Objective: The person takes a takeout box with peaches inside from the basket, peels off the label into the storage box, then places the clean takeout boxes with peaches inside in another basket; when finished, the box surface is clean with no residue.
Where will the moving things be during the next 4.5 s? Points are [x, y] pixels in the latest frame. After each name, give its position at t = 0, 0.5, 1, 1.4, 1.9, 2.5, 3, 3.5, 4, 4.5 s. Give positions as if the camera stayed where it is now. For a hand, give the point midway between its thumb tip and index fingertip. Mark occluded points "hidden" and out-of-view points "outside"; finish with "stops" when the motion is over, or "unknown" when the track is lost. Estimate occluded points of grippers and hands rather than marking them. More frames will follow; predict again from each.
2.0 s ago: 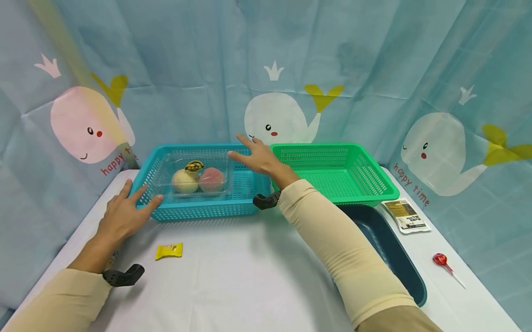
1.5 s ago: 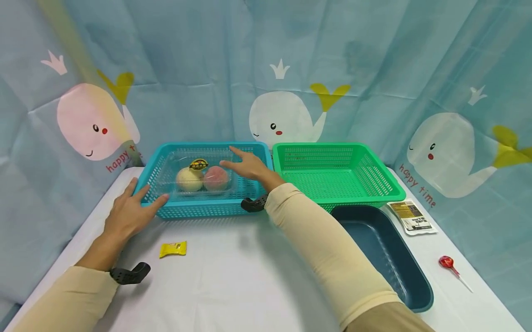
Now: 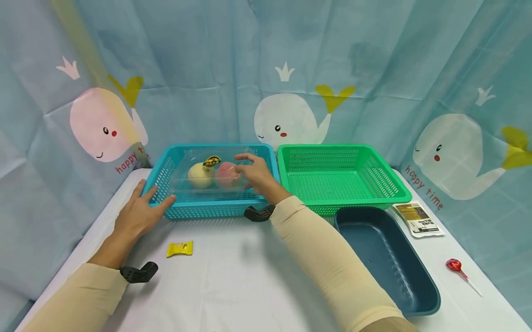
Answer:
clear plastic takeout box with two peaches: [213, 171] [221, 168] [233, 178] [248, 202] [263, 240] [267, 256] [271, 258] stops
round black and yellow label sticker: [212, 161] [221, 155] [235, 163] [250, 190] [266, 227] [268, 244] stops
right hand: [228, 162] [244, 157] [265, 167] [287, 195] [304, 232] [303, 252] [304, 255] stops

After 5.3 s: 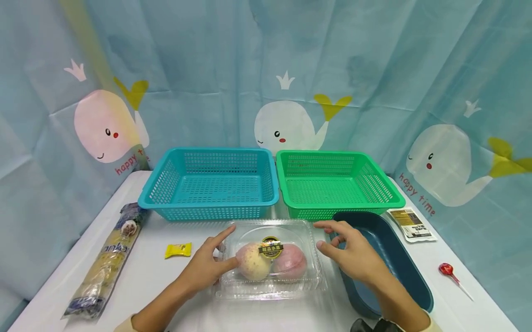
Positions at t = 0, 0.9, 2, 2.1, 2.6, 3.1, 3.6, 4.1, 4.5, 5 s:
round black and yellow label sticker: [270, 248] [270, 248] [270, 247] [271, 247] [301, 229] [342, 225] [361, 241] [360, 260] stops
right hand: [310, 236] [262, 230] [268, 242] [269, 239] [297, 222] [340, 218] [358, 235] [357, 253] [355, 251] [359, 221]

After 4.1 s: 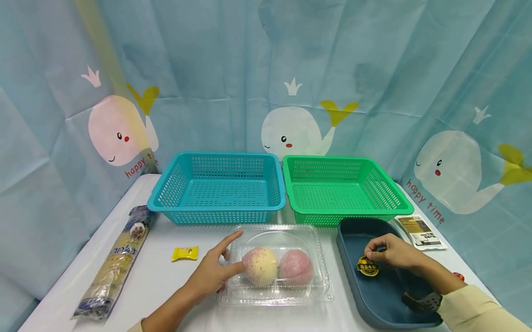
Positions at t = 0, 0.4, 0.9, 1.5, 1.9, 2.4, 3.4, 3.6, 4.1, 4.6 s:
clear plastic takeout box with two peaches: [278, 265] [278, 265] [278, 264] [278, 265] [278, 264] [278, 264] [276, 265] [273, 264] [280, 239] [300, 201]
left hand: [238, 250] [238, 249] [238, 249] [239, 250] [238, 250] [238, 249] [231, 261] [229, 259] [228, 235] [252, 192]
right hand: [364, 259] [362, 257] [367, 227] [393, 178] [400, 178] [394, 194] [391, 204] [391, 204] unknown

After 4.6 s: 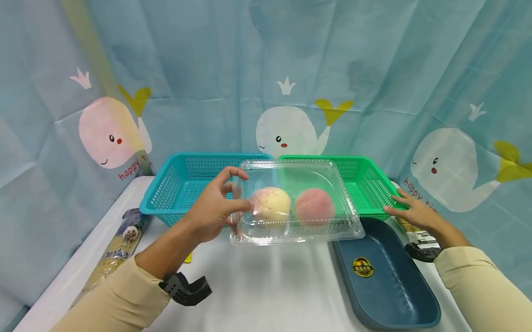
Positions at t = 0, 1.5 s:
clear plastic takeout box with two peaches: [293, 202] [335, 179]
left hand: [244, 193] [308, 167]

